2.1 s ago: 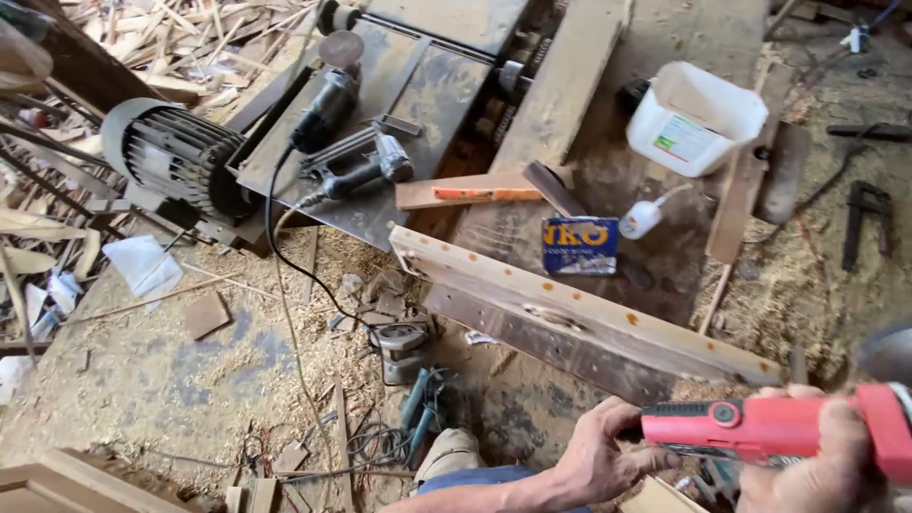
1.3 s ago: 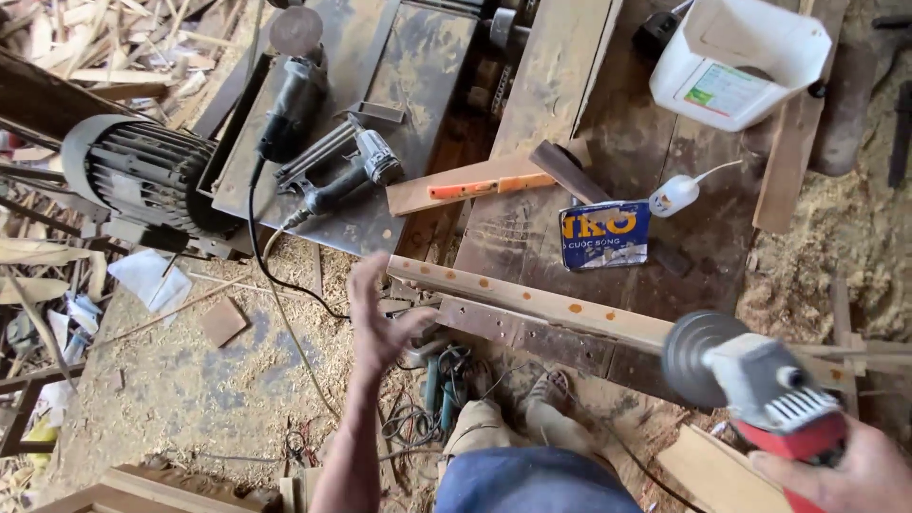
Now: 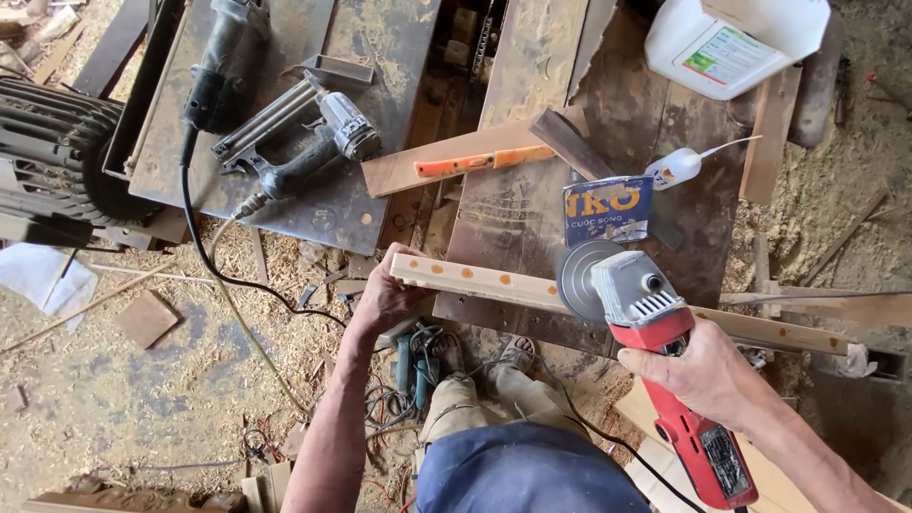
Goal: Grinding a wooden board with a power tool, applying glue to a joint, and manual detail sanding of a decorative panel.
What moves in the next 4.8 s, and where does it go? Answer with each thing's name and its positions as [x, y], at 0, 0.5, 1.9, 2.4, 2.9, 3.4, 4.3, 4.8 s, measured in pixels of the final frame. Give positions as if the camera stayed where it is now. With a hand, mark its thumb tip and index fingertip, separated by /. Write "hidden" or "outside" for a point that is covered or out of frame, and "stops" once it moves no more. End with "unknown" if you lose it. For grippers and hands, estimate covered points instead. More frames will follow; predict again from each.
red angle grinder: [661, 356] [608, 340] [503, 326] [617, 357] [691, 357] [598, 335] [469, 322] [636, 366]
long carved wooden panel: [613, 304] [610, 306] [626, 305] [633, 308] [600, 305] [612, 307] stops
right hand: [622, 356]/[648, 361] [572, 349]/[593, 341] [461, 342]/[494, 326] [578, 366]/[616, 372] [652, 361]/[675, 382] [562, 339]/[590, 345] [431, 338]/[461, 315] [600, 375]/[632, 388]

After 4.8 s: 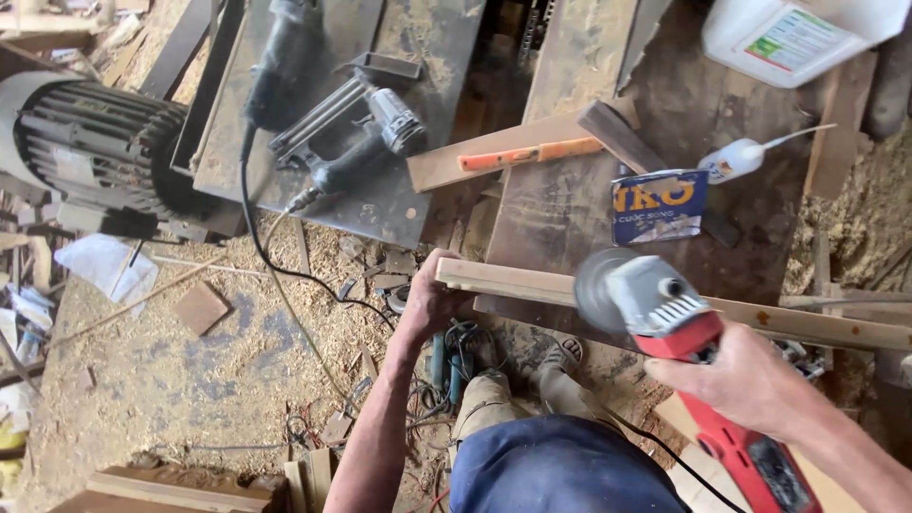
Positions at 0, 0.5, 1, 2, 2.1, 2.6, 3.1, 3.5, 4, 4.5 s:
red angle grinder: [691, 363] [831, 399] [674, 349] [535, 350] [530, 346] [659, 363] [863, 426] [695, 375] outside outside
long carved wooden panel: [663, 305] [681, 314] [676, 312] [652, 308] [653, 310] [674, 308] [678, 314] [678, 309] [653, 310] [657, 310]
left hand: [479, 291]/[464, 269] [480, 307]/[465, 278] [476, 300]/[463, 278] [466, 307]/[453, 275] [473, 310]/[457, 271] [475, 297]/[460, 278] [474, 305]/[453, 263] [496, 309]/[478, 266] [507, 298]/[493, 286] [511, 295]/[498, 286]
right hand: [651, 371]/[686, 386] [787, 393]/[803, 411] [636, 353]/[675, 359] [497, 379]/[526, 340] [488, 376]/[514, 342] [622, 378]/[653, 371] [821, 421]/[829, 425] [667, 392]/[672, 375] [885, 418]/[903, 433] outside

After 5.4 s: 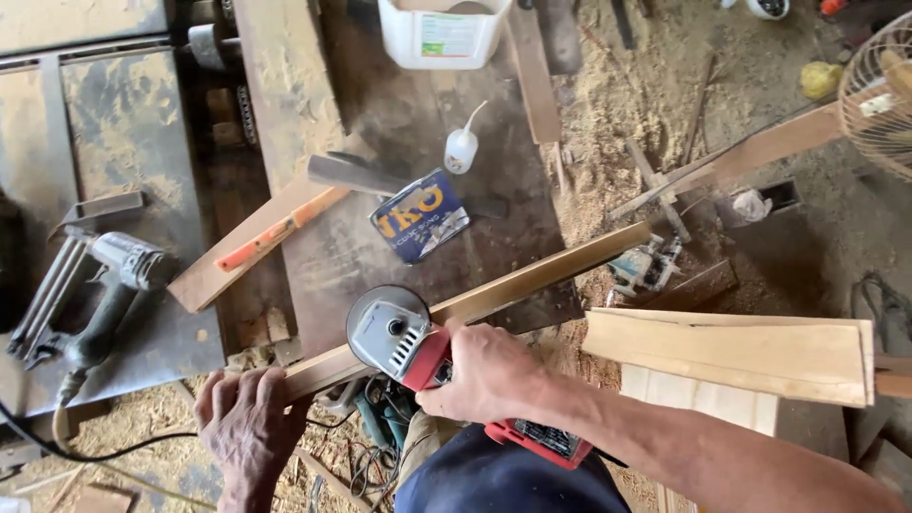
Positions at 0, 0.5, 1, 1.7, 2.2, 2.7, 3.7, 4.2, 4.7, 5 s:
red angle grinder: [453, 373] [698, 294] [648, 295] [575, 333] hidden hidden [691, 263] [745, 355] [720, 359] [718, 314]
long carved wooden panel: [456, 311] [452, 316] [448, 320] [455, 318] [462, 314] [435, 330] [452, 312] [451, 311] [483, 303] [505, 302]
left hand: [304, 386]/[284, 381] [302, 381]/[281, 379] [311, 388]/[283, 385] [313, 383]/[287, 383] [288, 417]/[245, 396] [290, 406]/[258, 392] [286, 400]/[240, 385] [474, 318]/[453, 294] [518, 314]/[503, 284] [537, 302]/[523, 293]
right hand: [422, 397]/[447, 360] [664, 302]/[684, 311] [618, 304]/[636, 309] [542, 352]/[556, 343] unknown

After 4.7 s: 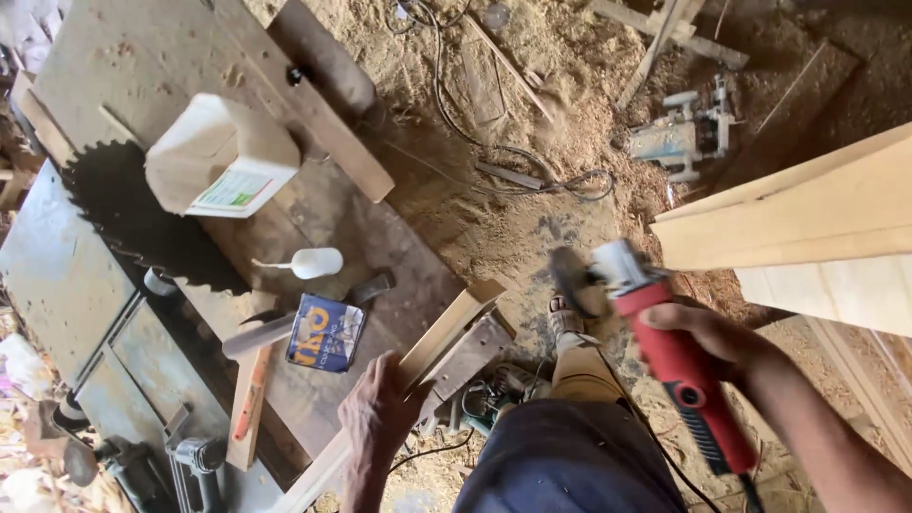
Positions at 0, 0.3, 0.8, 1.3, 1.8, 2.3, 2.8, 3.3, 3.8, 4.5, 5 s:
red angle grinder: [663, 335] [586, 319] [587, 301] [573, 288] [575, 289] [561, 278] [586, 283] [714, 314] [720, 366] [682, 362] [633, 358]
long carved wooden panel: [378, 402] [387, 392] [406, 351] [419, 336] [420, 341] [422, 333] [421, 326] [459, 327] [439, 348] [394, 363] [384, 388]
left hand: [428, 384]/[396, 369] [435, 367]/[407, 375] [432, 365]/[412, 366] [427, 369]/[409, 366] [431, 367]/[411, 364] [429, 372]/[408, 366] [423, 368]/[393, 359] [473, 281]/[453, 259] [388, 457]/[390, 421] outside/[282, 499] outside
right hand: [647, 326]/[627, 327] [574, 314]/[558, 328] [571, 295]/[563, 315] [558, 279]/[549, 301] [559, 282]/[550, 303] [546, 270]/[541, 295] [567, 275]/[553, 287] [707, 306]/[685, 304] [713, 358]/[699, 344] unknown

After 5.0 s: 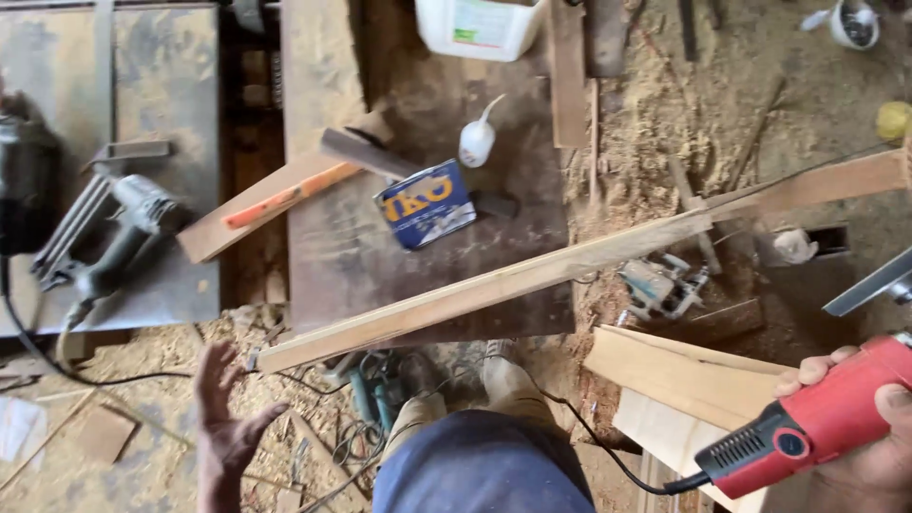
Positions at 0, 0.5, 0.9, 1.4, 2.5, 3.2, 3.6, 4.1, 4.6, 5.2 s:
red angle grinder: [852, 392] [905, 296] [805, 203] [751, 162] [718, 148] [678, 160] [685, 161] [661, 167] [665, 169] [661, 174]
long carved wooden panel: [484, 292] [490, 293] [490, 260] [516, 255] [542, 223] [499, 253] [517, 263] [507, 269] [520, 254] [527, 249]
small white glue bottle with long nozzle: [476, 141] [476, 141] [476, 141] [476, 141] [476, 141] [476, 141] [476, 141] [476, 141] [510, 146] [594, 154]
left hand: [288, 408]/[213, 346] [295, 370]/[275, 360] [343, 353]/[316, 323] [457, 347]/[446, 317] [635, 237]/[629, 186] [499, 172]/[456, 139] [505, 197]/[478, 164] [493, 176]/[456, 136] [524, 164]/[515, 121] [597, 180]/[609, 128]
right hand: [888, 391]/[841, 361] outside/[881, 274] [835, 207]/[780, 201] [778, 164]/[730, 155] [744, 139]/[700, 137] [706, 144]/[662, 150] [713, 149]/[666, 151] [685, 151]/[637, 159] [689, 155]/[639, 159] [684, 160]/[641, 147]

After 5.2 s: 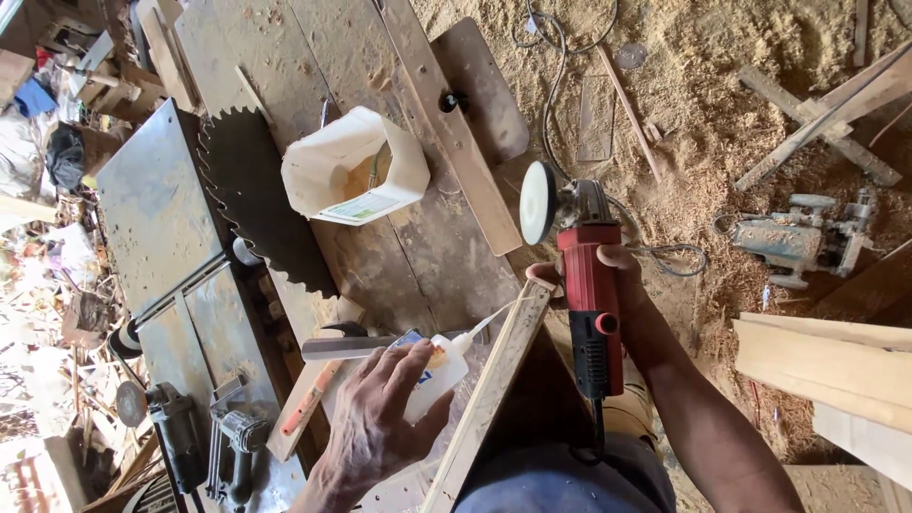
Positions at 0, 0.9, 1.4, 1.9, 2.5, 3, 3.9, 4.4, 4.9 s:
long carved wooden panel: [482, 403] [474, 407] [466, 420] [465, 423] [468, 421] stops
small white glue bottle with long nozzle: [432, 370] [395, 425] [377, 481] [379, 487] [388, 480] [382, 495] [386, 485] outside [395, 455]
left hand: [452, 389]/[429, 347] [413, 442]/[393, 401] [400, 489]/[375, 449] [400, 500]/[379, 455] [411, 491]/[384, 449] [405, 502]/[377, 463] [410, 495]/[387, 450] outside/[373, 485] [417, 469]/[393, 426]
right hand: [601, 254]/[557, 245] [593, 253]/[553, 243] [589, 253]/[545, 225] [587, 252]/[545, 226] [589, 248]/[551, 238] stops

